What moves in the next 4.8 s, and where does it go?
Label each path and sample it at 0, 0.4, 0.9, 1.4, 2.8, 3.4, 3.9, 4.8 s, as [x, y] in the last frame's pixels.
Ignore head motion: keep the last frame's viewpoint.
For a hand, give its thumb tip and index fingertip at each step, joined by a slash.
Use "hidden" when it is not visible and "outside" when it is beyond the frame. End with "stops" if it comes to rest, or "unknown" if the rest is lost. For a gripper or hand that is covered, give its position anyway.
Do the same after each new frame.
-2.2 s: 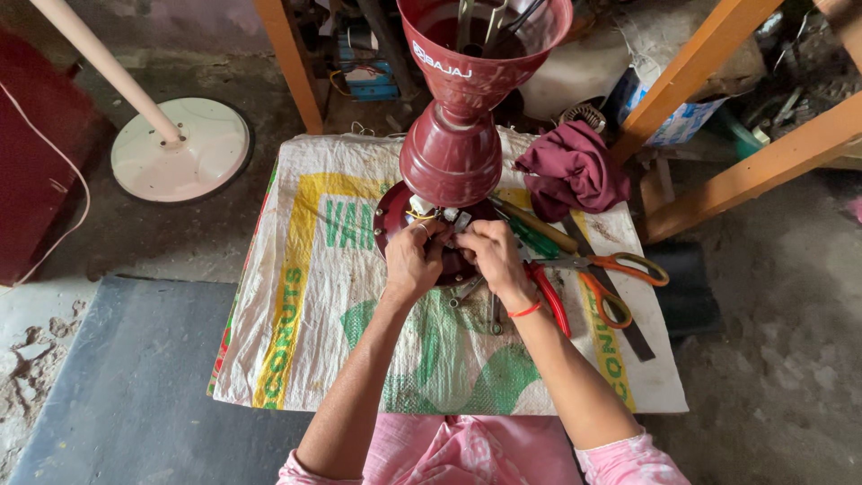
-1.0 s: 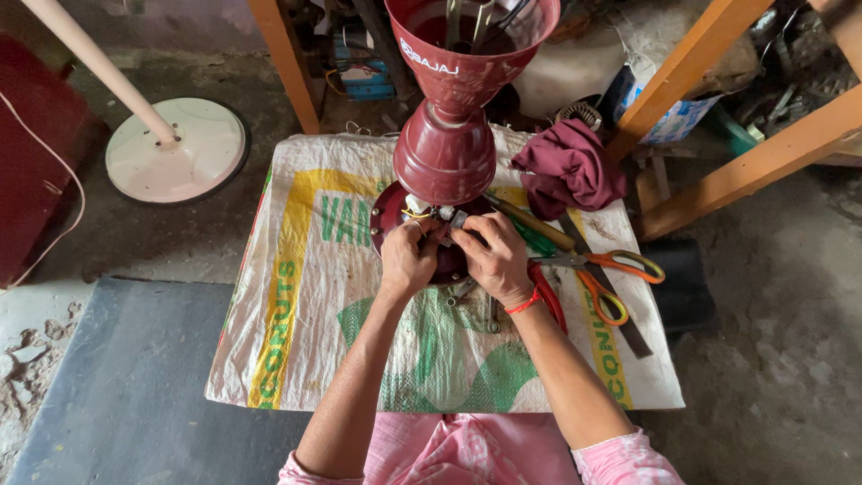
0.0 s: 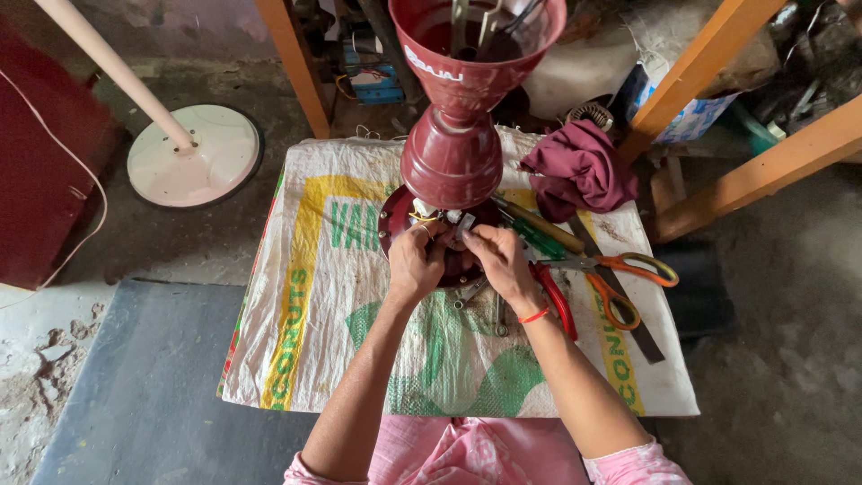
right hand: [467, 232]/[469, 251] [479, 244]/[463, 233] [477, 247]/[461, 234] [468, 238]/[464, 232] [462, 233]/[465, 247] [471, 244]/[464, 238] [474, 243]/[465, 237] [465, 238]/[469, 241]

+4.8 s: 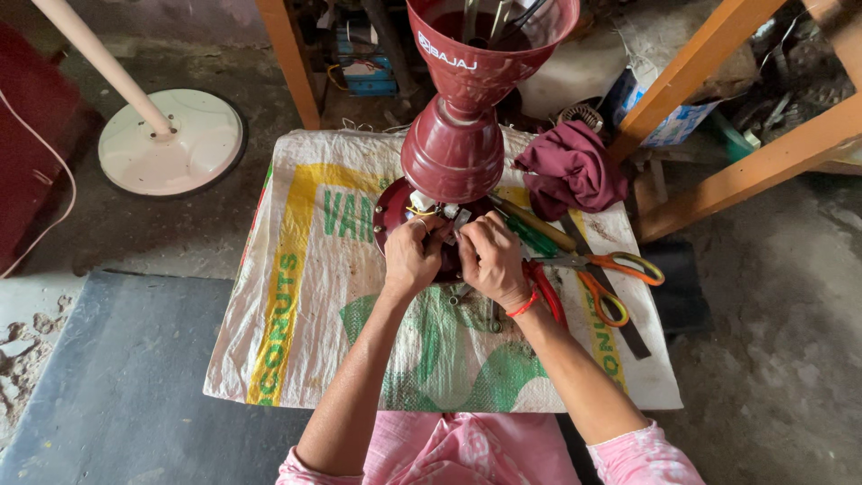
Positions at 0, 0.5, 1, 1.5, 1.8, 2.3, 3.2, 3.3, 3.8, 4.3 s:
left hand: [445, 231]/[445, 226] [443, 232]/[445, 224] [442, 231]/[442, 226] [445, 231]/[444, 224] [447, 230]/[446, 226] [380, 245]/[372, 235] [420, 246]/[421, 232] [418, 243]/[420, 236] [415, 252]/[406, 237] [436, 254]/[432, 230]
right hand: [461, 232]/[465, 235] [472, 222]/[473, 244] [467, 237]/[460, 229] [458, 232]/[463, 237] [485, 215]/[479, 238] [492, 210]/[496, 217] [489, 213]/[497, 218] [488, 212]/[496, 217] [491, 209]/[499, 217] [462, 243]/[468, 224]

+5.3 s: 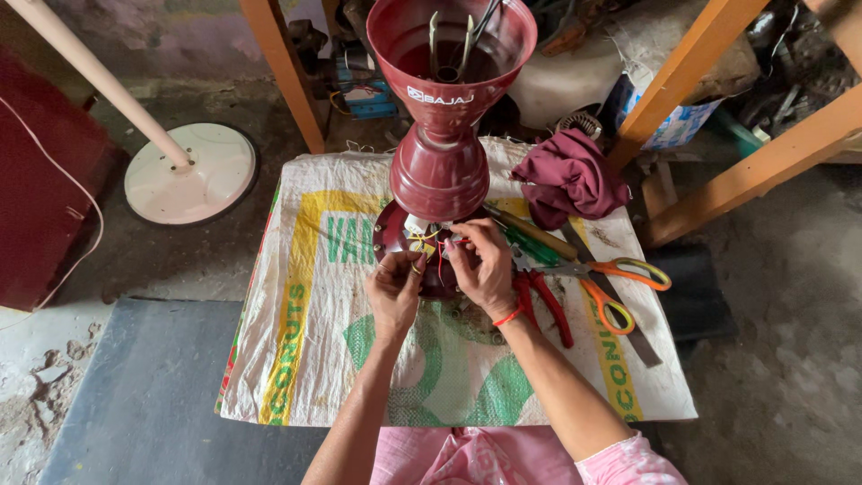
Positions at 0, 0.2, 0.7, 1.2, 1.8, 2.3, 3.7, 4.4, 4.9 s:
left hand: [421, 260]/[420, 258] [420, 267]/[418, 260] [420, 270]/[422, 258] [420, 270]/[421, 258] [423, 272]/[424, 260] [423, 273]/[425, 259] [433, 225]/[426, 189] [430, 217]/[431, 210] [434, 220]/[427, 207]
right hand: [449, 244]/[453, 227] [441, 254]/[448, 228] [435, 260]/[446, 226] [442, 254]/[449, 228] [444, 229]/[453, 233] [443, 230]/[452, 233] [451, 238]/[458, 229] [453, 230]/[459, 221] [454, 229]/[455, 215]

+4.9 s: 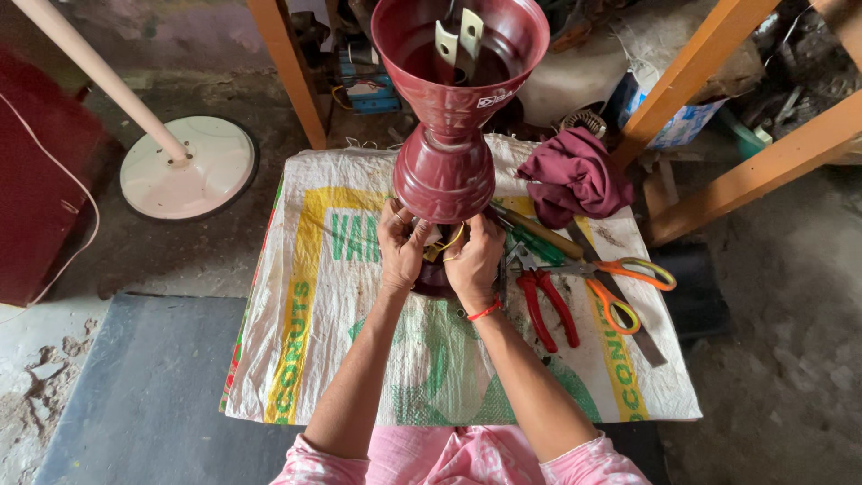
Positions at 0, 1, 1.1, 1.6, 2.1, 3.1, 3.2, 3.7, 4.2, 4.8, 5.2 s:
right hand: [456, 227]/[458, 212] [460, 226]/[464, 221] [457, 229]/[464, 225] [458, 229]/[459, 220] [456, 237]/[456, 220] [447, 222]/[450, 208] [448, 223]/[450, 210] [447, 231]/[449, 216] [506, 217]/[523, 204] [454, 226]/[456, 222] [450, 229]/[453, 220]

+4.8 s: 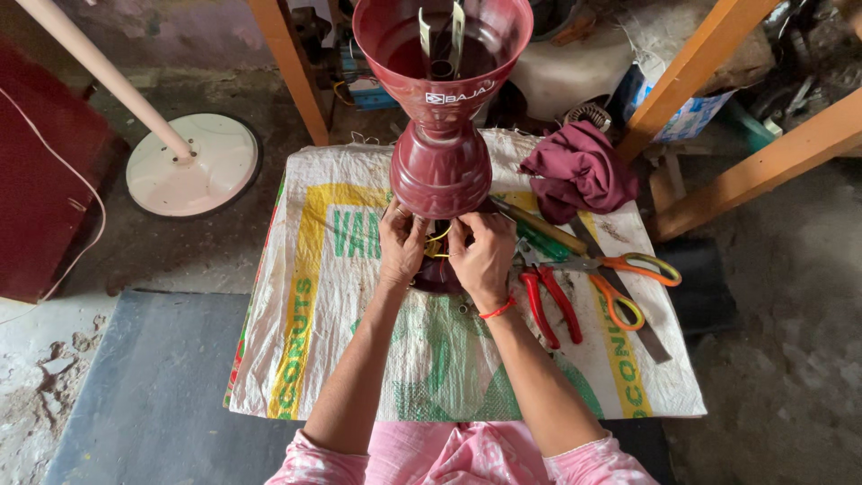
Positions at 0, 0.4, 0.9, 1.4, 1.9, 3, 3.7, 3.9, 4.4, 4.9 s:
left hand: [427, 208]/[432, 204] [428, 211]/[430, 200] [427, 212]/[430, 202] [428, 211]/[431, 202] [426, 212]/[429, 204] [428, 213]/[429, 204] [419, 225]/[418, 203] [445, 251]/[436, 231] [408, 237]/[410, 231] [402, 239]/[405, 237]
right hand: [454, 223]/[456, 218] [450, 226]/[453, 217] [454, 222]/[457, 216] [460, 222]/[468, 219] [455, 222]/[456, 215] [449, 223]/[452, 209] [488, 208]/[493, 209] [488, 208]/[493, 212] [462, 230]/[458, 219] [424, 283]/[430, 257]

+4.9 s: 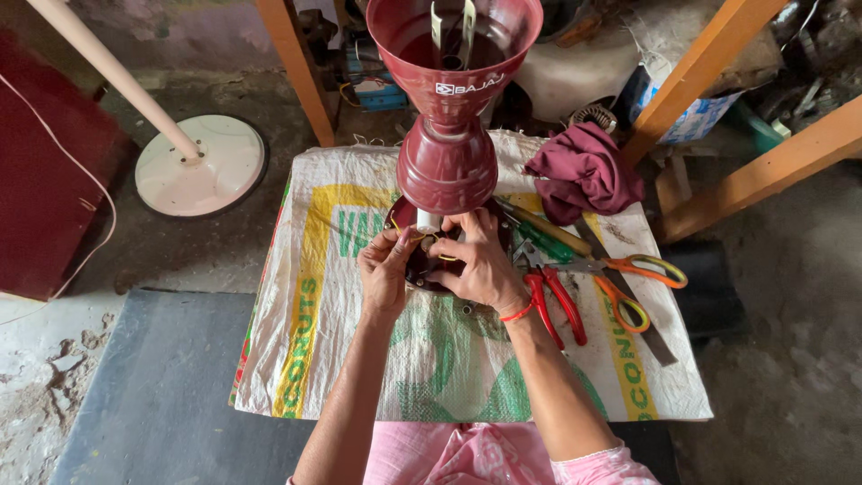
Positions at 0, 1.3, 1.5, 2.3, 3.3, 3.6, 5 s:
left hand: [405, 237]/[409, 235] [441, 244]/[441, 232] [437, 245]/[436, 228] [438, 248]/[446, 232] [445, 249]/[444, 237] stops
right hand: [428, 282]/[434, 256] [448, 241]/[454, 236] [447, 242]/[452, 235] [451, 240]/[452, 232] [450, 240]/[453, 228] [439, 242]/[441, 226] [451, 238]/[458, 239]

